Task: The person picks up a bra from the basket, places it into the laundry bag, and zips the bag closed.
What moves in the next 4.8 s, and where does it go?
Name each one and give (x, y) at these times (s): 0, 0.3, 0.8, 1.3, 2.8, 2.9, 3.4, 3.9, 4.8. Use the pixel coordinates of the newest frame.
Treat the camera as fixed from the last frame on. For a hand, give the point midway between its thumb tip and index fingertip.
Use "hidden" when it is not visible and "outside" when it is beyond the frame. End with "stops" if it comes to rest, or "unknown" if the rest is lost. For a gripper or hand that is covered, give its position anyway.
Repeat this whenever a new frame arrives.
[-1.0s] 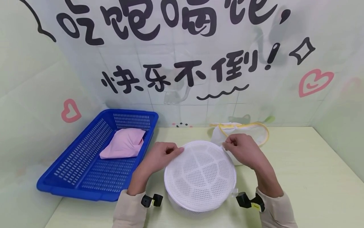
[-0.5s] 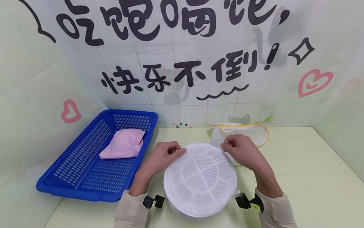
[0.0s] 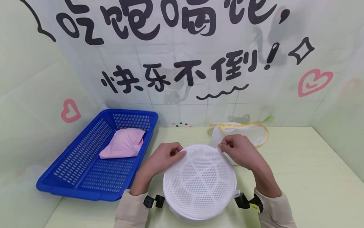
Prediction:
white round mesh laundry bag: (200, 182) (199, 183) (197, 181) (195, 180) (193, 177) (193, 177) (193, 176) (194, 176) (193, 173)
right hand: (218, 149) (219, 149) (220, 149) (220, 149) (221, 149) (222, 149) (222, 148) (224, 149) (226, 148)

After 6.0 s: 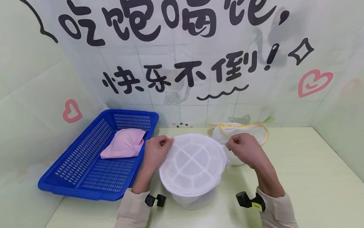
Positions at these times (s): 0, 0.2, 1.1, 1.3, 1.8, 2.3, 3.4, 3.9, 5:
white round mesh laundry bag: (193, 170) (192, 170) (197, 176) (197, 177) (196, 179) (196, 179) (193, 175) (193, 175) (192, 169)
left hand: (168, 142) (167, 142) (178, 146) (178, 148) (177, 150) (176, 147) (171, 145) (170, 144) (166, 139)

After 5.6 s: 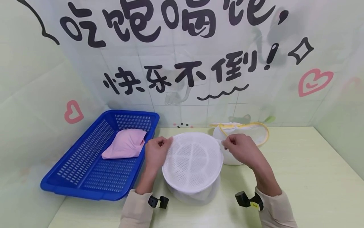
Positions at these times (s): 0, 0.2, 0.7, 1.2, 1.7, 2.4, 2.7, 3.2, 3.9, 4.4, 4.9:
white round mesh laundry bag: (193, 167) (190, 160) (186, 147) (186, 132) (185, 133) (186, 136) stops
yellow-trimmed mesh laundry bag: (240, 133) (240, 133) (240, 133) (239, 143) (233, 150) (231, 154) (231, 154) (230, 156) (230, 157) stops
pink bra: (126, 144) (126, 144) (126, 144) (126, 144) (126, 144) (126, 144) (126, 144) (126, 144) (126, 140) (126, 138) (125, 118)
left hand: (165, 142) (161, 140) (156, 133) (158, 123) (158, 122) (135, 117) (110, 134) (101, 149) (113, 142) (115, 134) (111, 117)
right hand: (222, 146) (226, 143) (250, 130) (254, 122) (242, 138) (240, 136) stops

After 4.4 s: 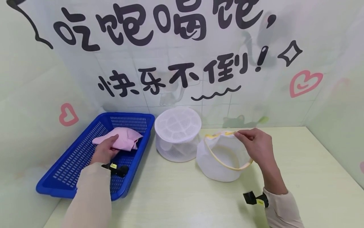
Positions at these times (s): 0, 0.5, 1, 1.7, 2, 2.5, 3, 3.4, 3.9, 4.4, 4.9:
yellow-trimmed mesh laundry bag: (224, 156) (225, 156) (225, 157) (224, 157) (223, 158) (223, 160) (224, 163) (225, 164) (227, 161) (229, 160) (225, 157)
pink bra: (121, 139) (119, 120) (134, 106) (184, 105) (203, 108) (216, 114) (220, 127) (221, 133) (226, 144) (230, 152) (223, 159)
left hand: (111, 136) (106, 119) (120, 102) (169, 105) (188, 111) (203, 120) (205, 132) (205, 137) (210, 149) (216, 158) (207, 144)
right hand: (231, 133) (232, 134) (232, 134) (231, 135) (230, 135) (230, 135) (236, 134) (236, 133) (238, 130) (233, 131) (234, 132)

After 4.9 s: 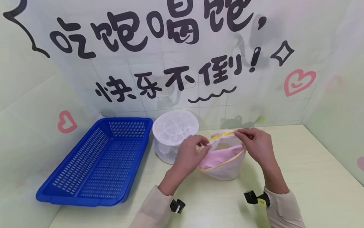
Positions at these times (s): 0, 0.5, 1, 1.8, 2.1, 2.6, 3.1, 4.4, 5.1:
yellow-trimmed mesh laundry bag: (222, 158) (222, 158) (221, 165) (218, 167) (217, 167) (217, 166) (218, 165) (215, 166) (215, 166)
left hand: (204, 145) (195, 160) (193, 158) (191, 160) (190, 161) (192, 162) (190, 161) (185, 154) (188, 155)
right hand: (231, 133) (232, 134) (231, 139) (232, 140) (227, 141) (225, 143) (231, 131) (231, 141) (231, 158)

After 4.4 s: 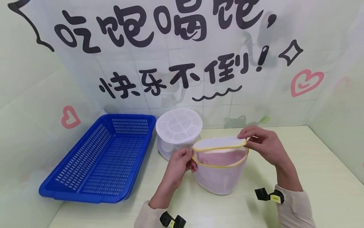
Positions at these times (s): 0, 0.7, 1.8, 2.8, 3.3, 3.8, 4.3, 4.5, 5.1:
yellow-trimmed mesh laundry bag: (220, 166) (220, 166) (222, 168) (216, 183) (216, 186) (215, 183) (217, 183) (217, 182) (220, 181)
left hand: (190, 153) (192, 154) (195, 163) (198, 157) (198, 159) (194, 155) stops
right hand: (237, 141) (236, 158) (219, 149) (207, 160) (207, 162) (205, 158) (207, 158) (208, 157) (210, 157)

